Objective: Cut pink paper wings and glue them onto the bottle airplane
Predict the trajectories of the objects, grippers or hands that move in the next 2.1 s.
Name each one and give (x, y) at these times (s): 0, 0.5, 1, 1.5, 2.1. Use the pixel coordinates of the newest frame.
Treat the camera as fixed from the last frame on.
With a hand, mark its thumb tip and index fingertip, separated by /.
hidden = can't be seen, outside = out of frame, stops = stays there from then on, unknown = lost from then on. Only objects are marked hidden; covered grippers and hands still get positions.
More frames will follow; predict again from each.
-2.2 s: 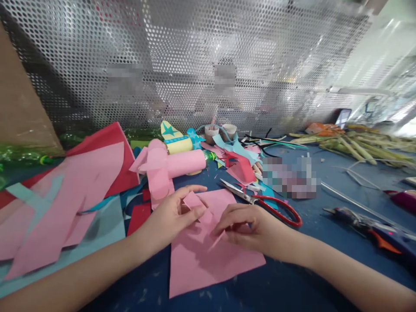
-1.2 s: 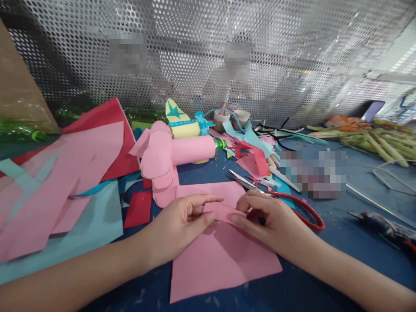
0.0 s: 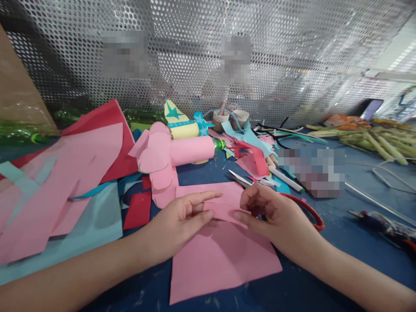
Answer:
small pink paper rectangle: (225, 211) (224, 209) (226, 207) (229, 207) (216, 240)
left hand: (222, 214)/(225, 193) (222, 210)/(226, 205) (216, 209)/(220, 199) (214, 210)/(220, 200) (230, 227)/(228, 225)
right hand: (233, 213)/(245, 211) (235, 216)/(242, 213) (240, 205)/(246, 214) (246, 202)/(244, 212) (238, 217)/(240, 227)

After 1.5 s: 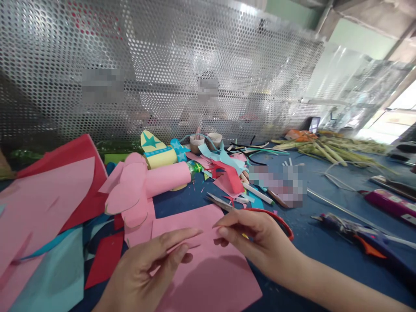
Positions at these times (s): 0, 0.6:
small pink paper rectangle: (203, 239) (193, 280)
left hand: (188, 245)/(196, 232) (205, 262)/(205, 259)
right hand: (218, 232)/(217, 242) (213, 248)/(216, 259)

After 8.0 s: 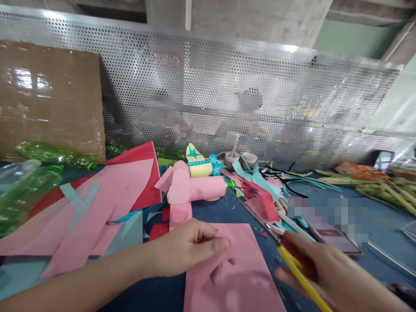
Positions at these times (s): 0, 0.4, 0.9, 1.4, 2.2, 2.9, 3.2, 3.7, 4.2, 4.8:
small pink paper rectangle: (222, 250) (232, 268) (217, 249) (224, 272) (217, 279) stops
narrow pink paper strip: hidden hidden (255, 223) (249, 228) (201, 175) (200, 179) (204, 180) stops
scissors with red and yellow handles: (283, 244) (275, 236) stops
left hand: (236, 241)/(224, 270) (243, 272)/(221, 268) (228, 248)/(227, 239) (234, 258)/(240, 247) (184, 166)/(184, 161) (191, 182)/(195, 183) (193, 187)/(196, 185) (192, 190)/(198, 182) (193, 190)/(198, 187) (195, 185)/(199, 182)
right hand: (279, 263)/(276, 245) (268, 247)/(262, 235) (265, 228)/(262, 227) (261, 230)/(258, 232) (207, 168)/(207, 167) (209, 171)/(210, 169) (218, 169)/(218, 168) (213, 182)/(213, 181) stops

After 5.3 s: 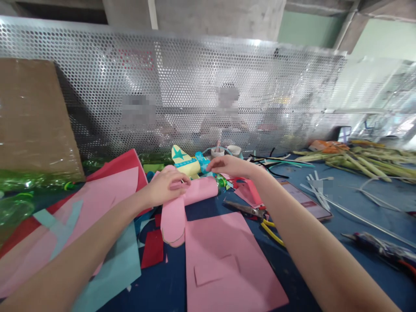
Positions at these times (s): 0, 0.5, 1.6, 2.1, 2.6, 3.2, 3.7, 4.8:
blue hot glue gun: (387, 251) (387, 251) hidden hidden hidden (189, 206) (177, 207) (176, 206)
left hand: (186, 189)/(189, 187) (187, 188)/(189, 186) (187, 185)/(188, 183) (188, 186)/(189, 182) (186, 180)/(188, 184) (181, 175)/(184, 180) (182, 176)/(183, 183) (182, 177)/(183, 184)
right hand: (209, 172)/(208, 173) (220, 161)/(220, 165) unknown

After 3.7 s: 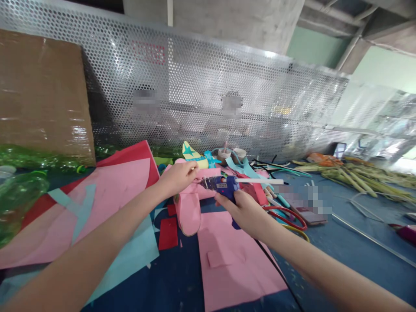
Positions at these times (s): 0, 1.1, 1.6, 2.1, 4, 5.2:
blue hot glue gun: (224, 187) (222, 187) (223, 187) hidden hidden (350, 240)

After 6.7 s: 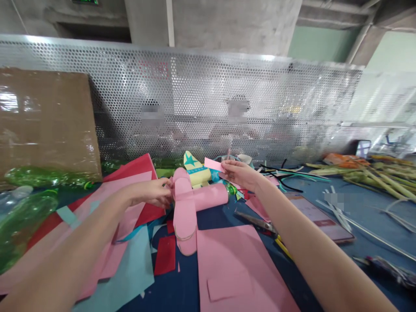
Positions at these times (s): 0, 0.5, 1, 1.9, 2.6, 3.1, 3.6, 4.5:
narrow pink paper strip: (214, 165) (211, 175) (213, 177) (217, 177) (220, 190) (223, 192) (219, 187) (199, 196)
pink paper-covered bottle airplane: (198, 199) (199, 200) (200, 201) (201, 203) (202, 204) (202, 204) (202, 206) (203, 209)
left hand: (176, 199)/(177, 191) (174, 209)/(178, 192) (173, 204)/(179, 195) (182, 201)/(182, 196) (185, 206)/(184, 194) (181, 226)/(189, 192) (181, 227)/(190, 195) (178, 227)/(184, 212)
right hand: (220, 163)/(217, 163) (217, 171)/(215, 172) (218, 172)/(216, 174) (223, 173)/(221, 174) (224, 183)/(227, 183) (226, 185)/(229, 186) (224, 181)/(228, 182) (202, 197)/(201, 194)

